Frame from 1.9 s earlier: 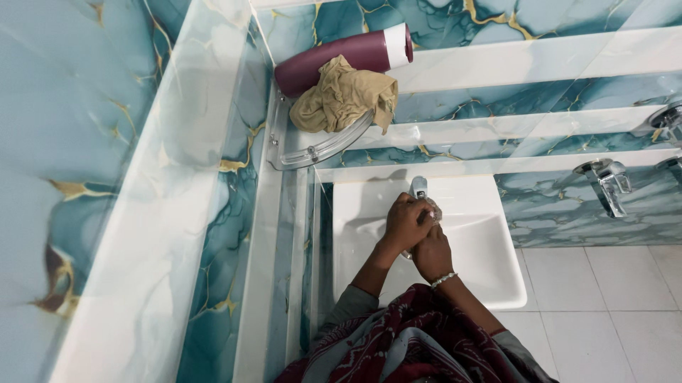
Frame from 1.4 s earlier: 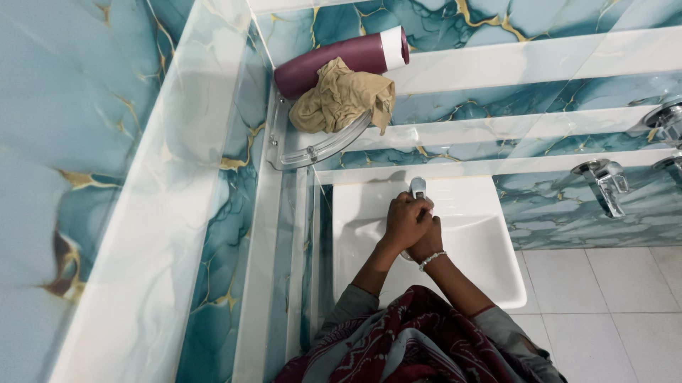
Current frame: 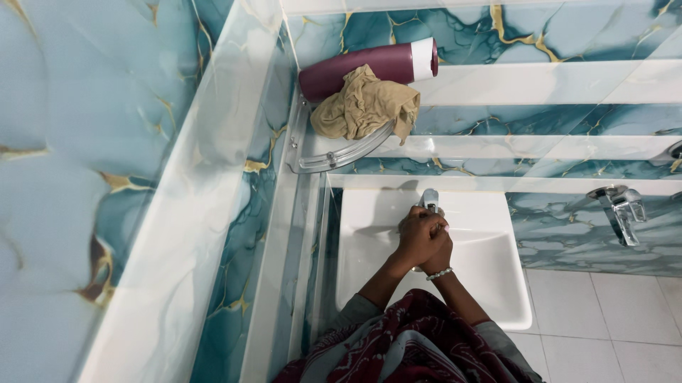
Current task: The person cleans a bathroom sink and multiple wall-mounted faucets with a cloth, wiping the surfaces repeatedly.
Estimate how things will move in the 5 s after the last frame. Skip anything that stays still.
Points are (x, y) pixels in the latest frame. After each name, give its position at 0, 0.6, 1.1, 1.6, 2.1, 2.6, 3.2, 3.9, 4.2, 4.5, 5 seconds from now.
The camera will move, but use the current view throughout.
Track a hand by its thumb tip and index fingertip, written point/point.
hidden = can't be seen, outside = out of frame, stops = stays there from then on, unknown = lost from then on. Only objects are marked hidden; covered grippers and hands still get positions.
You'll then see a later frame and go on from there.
grey-brown woven cleaning cloth: hidden hidden hidden hidden (444, 233) (410, 200) (478, 280) (596, 335) (601, 295) (654, 181) (642, 150)
left hand: (446, 229)/(445, 226) (445, 229)/(444, 226) (450, 230)/(450, 227) (459, 244)/(456, 233) (463, 255)/(448, 222) (427, 253)/(409, 221) (401, 244)/(386, 219) (369, 221)/(344, 210) (437, 216)/(424, 196) (555, 225)/(552, 206) (627, 211)/(620, 186)
right hand: (409, 234)/(421, 219) (410, 238)/(417, 232) (417, 234)/(421, 226) (408, 243)/(408, 225) (449, 225)/(445, 225) (406, 216)/(408, 193) (476, 285)/(486, 273) (601, 330)/(601, 333) (620, 282)/(616, 277) outside (618, 182)/(616, 170)

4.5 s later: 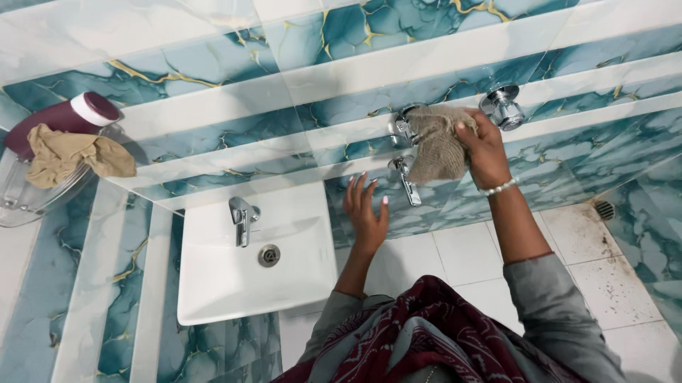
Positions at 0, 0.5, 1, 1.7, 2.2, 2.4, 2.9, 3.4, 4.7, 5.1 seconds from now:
grey-brown woven cleaning cloth: (438, 143) (429, 116) (437, 123) (421, 130) (420, 123) (415, 129) (423, 124) (431, 132) (429, 143) (457, 155)
left hand: (384, 199)/(375, 183) (449, 168)/(438, 147) (443, 162)/(434, 145) (426, 162)/(428, 163) (366, 207)/(365, 205) (361, 212)/(360, 211) (365, 217)/(357, 212) stops
right hand: (458, 126)/(454, 114) (420, 149)/(414, 138) (444, 147)/(443, 125) (411, 145)/(400, 135) (421, 145)/(426, 127) (414, 145)/(430, 124) (415, 130)/(439, 112) (447, 120)/(433, 115) (443, 132)/(439, 140) (455, 161)/(463, 140)

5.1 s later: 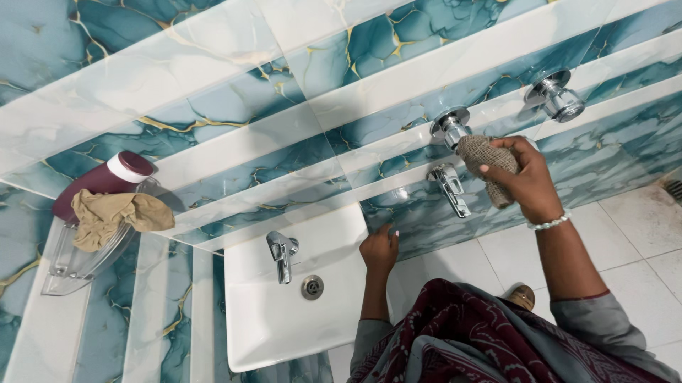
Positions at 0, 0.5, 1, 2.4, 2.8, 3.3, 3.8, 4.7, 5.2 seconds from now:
grey-brown woven cleaning cloth: (487, 163) (457, 119) (445, 135) (470, 171) (467, 125) (459, 138) (462, 177) (462, 108) (461, 112)
left hand: (397, 234)/(389, 227) (397, 229)/(391, 224) (396, 229)/(390, 224) (396, 232)/(390, 225) (399, 233)/(392, 226) (398, 232)/(390, 226) (399, 234)/(392, 226) (468, 145)/(471, 126) (480, 131)/(484, 123)
right hand: (485, 169)/(492, 148) (446, 142)/(454, 125) (450, 127)/(471, 117) (492, 154)/(486, 153) (466, 145)/(488, 119) (463, 117)/(464, 128) (488, 156)/(460, 163) (449, 141)/(466, 114) (461, 134)/(472, 127)

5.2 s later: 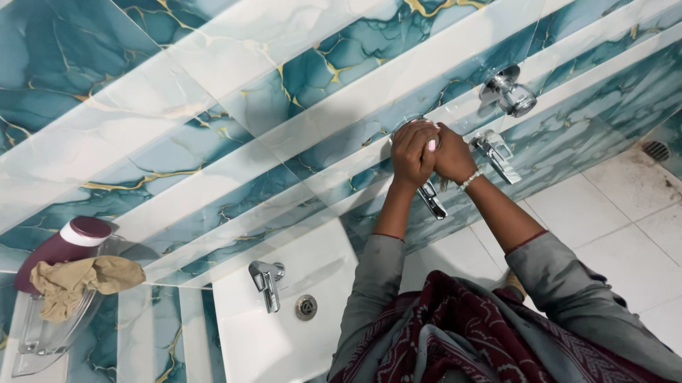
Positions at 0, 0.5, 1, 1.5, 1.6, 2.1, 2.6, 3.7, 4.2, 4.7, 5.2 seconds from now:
grey-brown woven cleaning cloth: (413, 121) (412, 125) (428, 119) (422, 121) (420, 122) (413, 125) (418, 119) (412, 126) (408, 128) stops
left hand: (431, 139)/(435, 129) (402, 173)/(401, 159) (415, 137)/(410, 121) (444, 131)/(445, 122) (446, 140)/(447, 132) (436, 150)/(445, 140) (429, 167)/(434, 154) (453, 161)/(457, 155) (447, 160)/(452, 157) (445, 161)/(447, 158) (432, 169)/(431, 161)
right hand: (418, 141)/(429, 130) (408, 153)/(411, 133) (407, 136)/(413, 130) (405, 135)/(409, 122) (405, 139)/(409, 125) (402, 148)/(410, 132) (403, 150)/(405, 133) (423, 144)/(413, 143) (428, 140)/(415, 147) (403, 152)/(409, 142) (396, 158)/(396, 142)

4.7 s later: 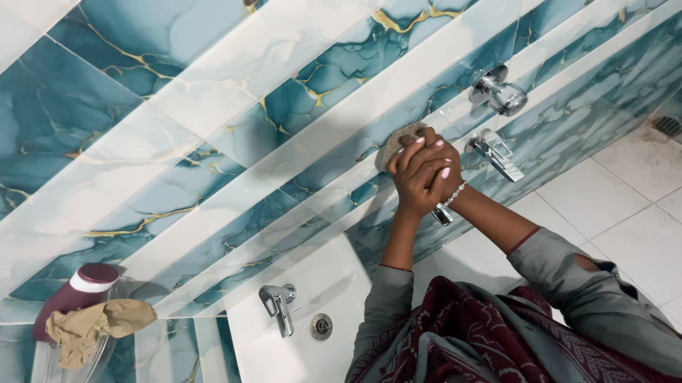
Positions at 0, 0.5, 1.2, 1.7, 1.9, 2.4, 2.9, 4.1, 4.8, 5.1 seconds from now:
grey-brown woven cleaning cloth: (400, 141) (403, 139) (402, 139) (400, 141) (400, 141) (417, 134) stops
left hand: (445, 168)/(446, 165) (432, 177)/(430, 169) (440, 166)/(450, 160) (441, 162)/(451, 153) (445, 160)/(455, 149) (447, 162)/(428, 139) (441, 164)/(423, 141) (441, 168)/(423, 148) stops
right hand: (402, 162)/(408, 151) (396, 168)/(395, 152) (406, 151)/(408, 133) (409, 152)/(412, 131) (411, 152)/(418, 129) (410, 143)/(431, 128) (413, 144)/(424, 142) (409, 146)/(427, 141) (411, 145)/(425, 137) (413, 146)/(429, 142)

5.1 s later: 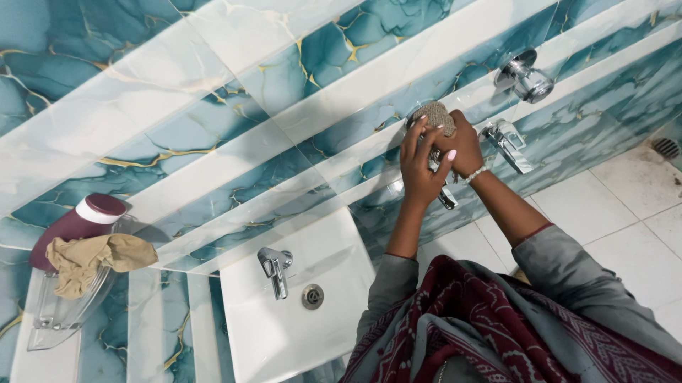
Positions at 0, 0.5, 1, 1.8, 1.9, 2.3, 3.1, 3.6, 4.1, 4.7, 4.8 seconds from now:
grey-brown woven cleaning cloth: (434, 117) (428, 116) (416, 116) (421, 113) (422, 114) (427, 113) (421, 122) (427, 121) (427, 121) (431, 121) (436, 127)
left hand: (454, 152)/(441, 129) (434, 143)/(429, 135) (433, 157)/(417, 139) (433, 162)/(407, 140) (436, 160)/(412, 135) (439, 153)/(419, 128) (441, 150)/(425, 126) (447, 147)/(431, 123) (448, 148)/(433, 124) (453, 146)/(438, 121) (453, 141)/(440, 117)
right hand: (427, 128)/(443, 126) (432, 134)/(438, 112) (419, 145)/(418, 115) (416, 138)/(412, 125) (416, 140)/(416, 121) (414, 137)/(425, 116) (422, 138)/(433, 112) (421, 130)/(438, 113) (422, 128)/(437, 113) (422, 131)/(438, 116) (420, 133)/(437, 123)

